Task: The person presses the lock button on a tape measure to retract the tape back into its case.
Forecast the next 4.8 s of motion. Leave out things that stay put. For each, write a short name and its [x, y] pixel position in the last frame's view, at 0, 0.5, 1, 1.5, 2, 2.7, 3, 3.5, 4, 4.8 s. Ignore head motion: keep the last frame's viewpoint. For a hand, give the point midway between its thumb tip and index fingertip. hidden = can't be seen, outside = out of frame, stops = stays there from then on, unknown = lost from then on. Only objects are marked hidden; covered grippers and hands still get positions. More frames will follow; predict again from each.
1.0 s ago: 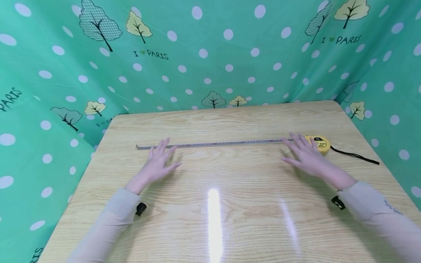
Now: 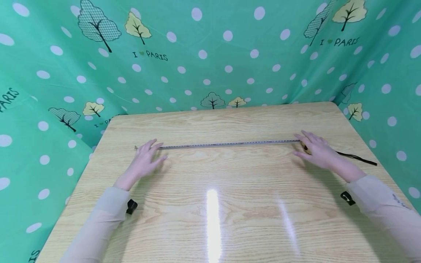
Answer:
yellow tape measure: [307, 148] [309, 145] [311, 144] [312, 145] [312, 145] [312, 145] [312, 146] [312, 146] [316, 145] [321, 144]
left hand: [160, 150] [154, 149] [146, 148] [140, 148] [138, 149] [137, 152] [137, 152] [135, 153] [131, 151] [124, 153]

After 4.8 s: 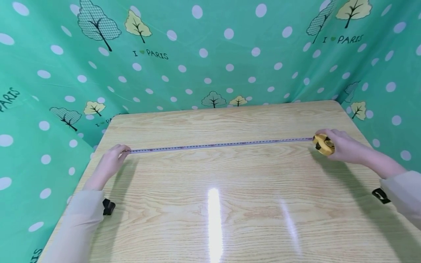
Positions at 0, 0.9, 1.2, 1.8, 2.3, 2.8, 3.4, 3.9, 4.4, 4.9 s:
yellow tape measure: [324, 145] [324, 146] [324, 147] [324, 149] [324, 148] [317, 148] [313, 149] [312, 149] stops
left hand: [125, 153] [119, 154] [118, 154] [118, 155] [119, 155] [124, 153] [126, 153] [129, 152] [132, 152] [135, 152]
right hand: [323, 146] [321, 153] [321, 156] [321, 158] [322, 160] [311, 155] [310, 150] [309, 151] [307, 152] [305, 152]

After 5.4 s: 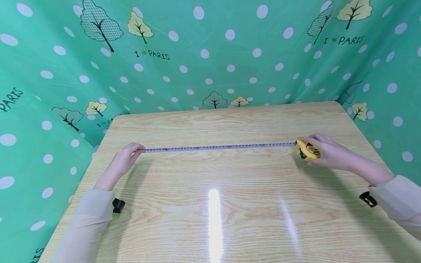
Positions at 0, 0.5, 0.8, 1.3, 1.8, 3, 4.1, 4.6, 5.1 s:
yellow tape measure: [308, 150] [307, 151] [306, 151] [305, 152] [304, 153] [298, 153] [295, 153] stops
left hand: [140, 152] [141, 152] [142, 152] [145, 152] [148, 152] [155, 154] [160, 152] [162, 152] [164, 152]
right hand: [304, 153] [303, 153] [302, 153] [302, 153] [300, 154] [295, 155] [292, 154] stops

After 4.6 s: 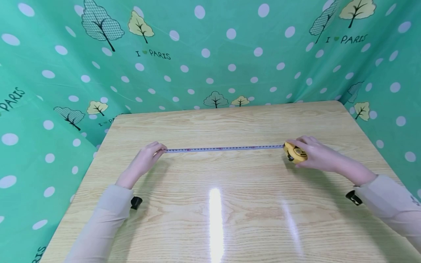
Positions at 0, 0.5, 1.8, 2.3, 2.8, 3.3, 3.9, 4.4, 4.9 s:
yellow tape measure: [295, 153] [294, 153] [289, 153] [287, 153] [286, 152] [284, 153] [283, 153] stops
left hand: [163, 152] [165, 152] [174, 151] [176, 151] [177, 151] [179, 151] [181, 152] [185, 151] [188, 151]
right hand: [291, 154] [290, 154] [285, 154] [283, 154] [281, 154] [280, 154] [279, 155] [278, 154] [276, 154]

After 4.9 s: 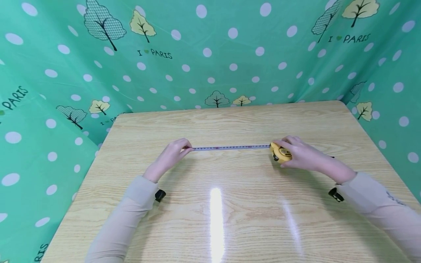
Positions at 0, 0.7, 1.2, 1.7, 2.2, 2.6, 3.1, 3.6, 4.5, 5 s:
yellow tape measure: [281, 153] [279, 152] [277, 153] [276, 152] [275, 153] [273, 152] [271, 153] [270, 153] [266, 153] [264, 154]
left hand: [190, 150] [193, 151] [194, 151] [197, 150] [200, 151] [203, 151] [205, 151] [207, 152] [211, 153] [213, 153]
right hand: [277, 154] [275, 154] [273, 155] [272, 154] [270, 154] [268, 154] [267, 154] [265, 155] [261, 155] [259, 156]

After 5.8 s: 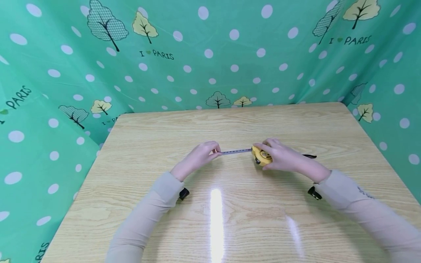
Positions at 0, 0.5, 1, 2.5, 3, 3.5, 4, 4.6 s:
yellow tape measure: [262, 156] [261, 156] [258, 157] [252, 159] [251, 158] [249, 158] [247, 160] [257, 159]
left hand: [219, 155] [220, 155] [223, 155] [229, 155] [230, 155] [231, 154] [232, 153] [221, 153]
right hand: [257, 158] [257, 158] [254, 159] [247, 160] [246, 160] [245, 161] [243, 162] [253, 160]

